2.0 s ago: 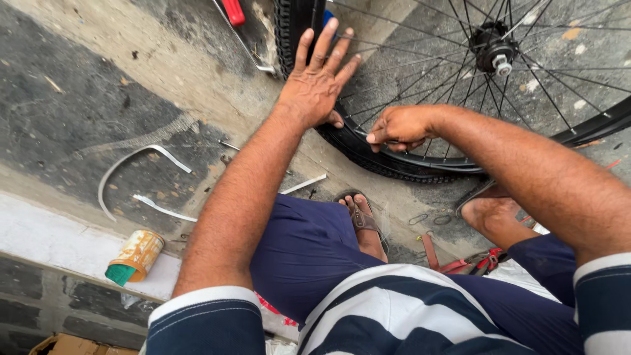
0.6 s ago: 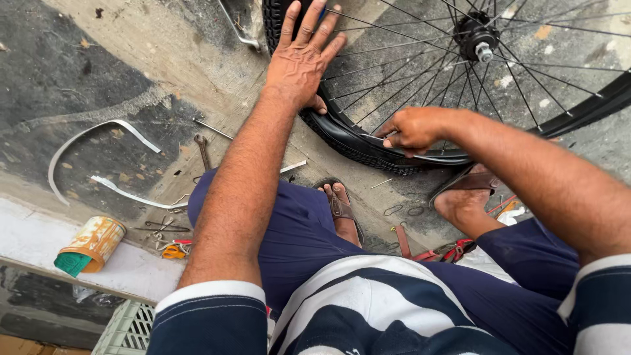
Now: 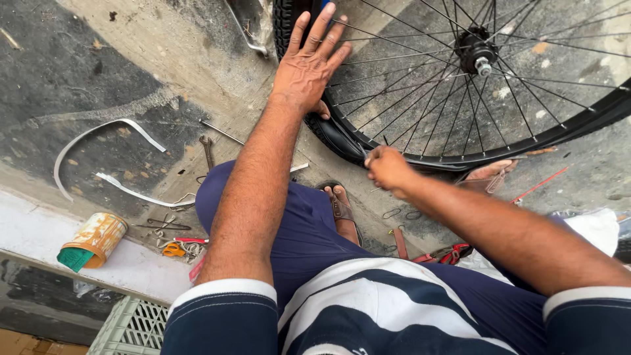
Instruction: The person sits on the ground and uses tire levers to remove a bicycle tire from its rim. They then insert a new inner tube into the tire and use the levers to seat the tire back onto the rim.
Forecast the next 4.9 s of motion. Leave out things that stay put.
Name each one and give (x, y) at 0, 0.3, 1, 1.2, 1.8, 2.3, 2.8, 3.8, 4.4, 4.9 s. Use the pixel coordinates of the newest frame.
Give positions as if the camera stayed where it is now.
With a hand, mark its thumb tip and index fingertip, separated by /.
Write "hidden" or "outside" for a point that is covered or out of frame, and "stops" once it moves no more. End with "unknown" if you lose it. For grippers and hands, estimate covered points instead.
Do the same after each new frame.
spoked bicycle wheel with black tire: (475, 51) (474, 51) (491, 21) (482, 7) outside outside outside (480, 8) (508, 20) (514, 20)
bent metal tire lever: (359, 148) (352, 162) (435, 102) (422, 108) (411, 111) (407, 96) (402, 100) (459, 123) (422, 128) (411, 132)
left hand: (319, 117)/(350, 42) (318, 117)/(348, 40) (372, 129)/(373, 47) (381, 145)/(396, 126) (376, 140)/(395, 128) (375, 133)/(392, 119) (375, 135)/(389, 120) (393, 144)/(394, 126) (379, 134)/(388, 102) (374, 133)/(404, 89)
right hand: (371, 163)/(367, 162) (339, 170)/(341, 170) (427, 116)/(423, 123) (419, 117)/(414, 123) (409, 117)/(407, 122) (403, 113)/(400, 119) (402, 115)/(401, 121) (470, 101)/(449, 116) (435, 141)/(425, 127) (419, 138)/(415, 131)

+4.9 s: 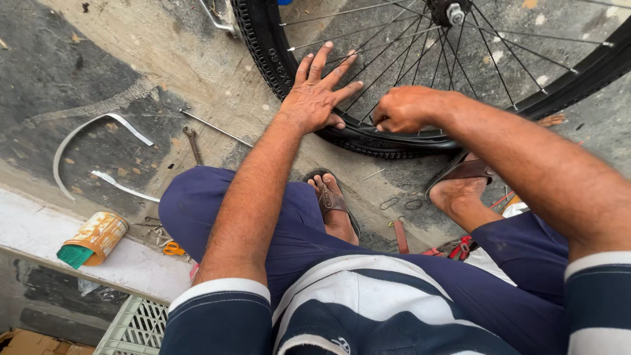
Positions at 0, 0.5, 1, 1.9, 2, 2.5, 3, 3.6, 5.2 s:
spoked bicycle wheel with black tire: (447, 12) (453, 12) (451, 1) outside outside outside outside outside hidden
bent metal tire lever: (375, 126) (374, 131) (361, 144) (394, 102) (391, 103) (374, 105) (365, 110) (371, 169) hidden
left hand: (340, 131)/(361, 86) (344, 133)/(366, 88) (345, 129)/(366, 81) (308, 68)/(272, 74) (300, 67)/(266, 77) (338, 89)/(313, 81) (334, 86)/(320, 72) (324, 71)/(294, 75) unknown
right hand: (382, 130)/(379, 125) (378, 141)/(380, 144) (357, 152)/(360, 153) (398, 109)/(403, 106) (395, 110)/(400, 107) (373, 110)/(382, 107) (363, 124)/(368, 127) (368, 156)/(374, 143) unknown

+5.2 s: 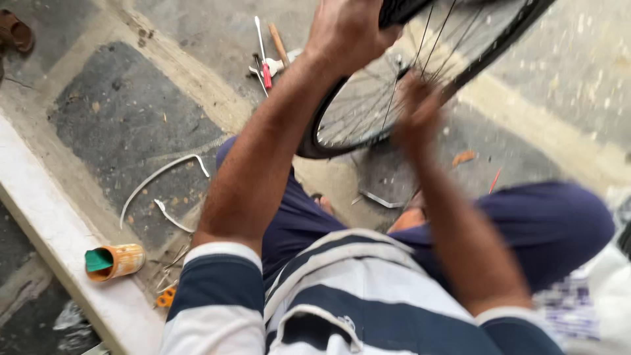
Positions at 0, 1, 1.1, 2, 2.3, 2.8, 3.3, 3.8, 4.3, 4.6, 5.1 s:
spoked bicycle wheel with black tire: hidden (419, 72) (418, 71) (408, 73) (406, 77) (406, 75) (430, 81) (446, 73) (483, 70) (492, 42) (566, 4)
right hand: (405, 80)/(401, 87) (320, 119)/(313, 120) (322, 120)/(316, 121) (419, 97)/(421, 96) (418, 100)/(423, 98) (422, 101)/(422, 98) (361, 115)/(376, 112) (366, 123)/(383, 109) (370, 130)/(411, 113) (418, 102)/(465, 82) (473, 30)/(575, 16)

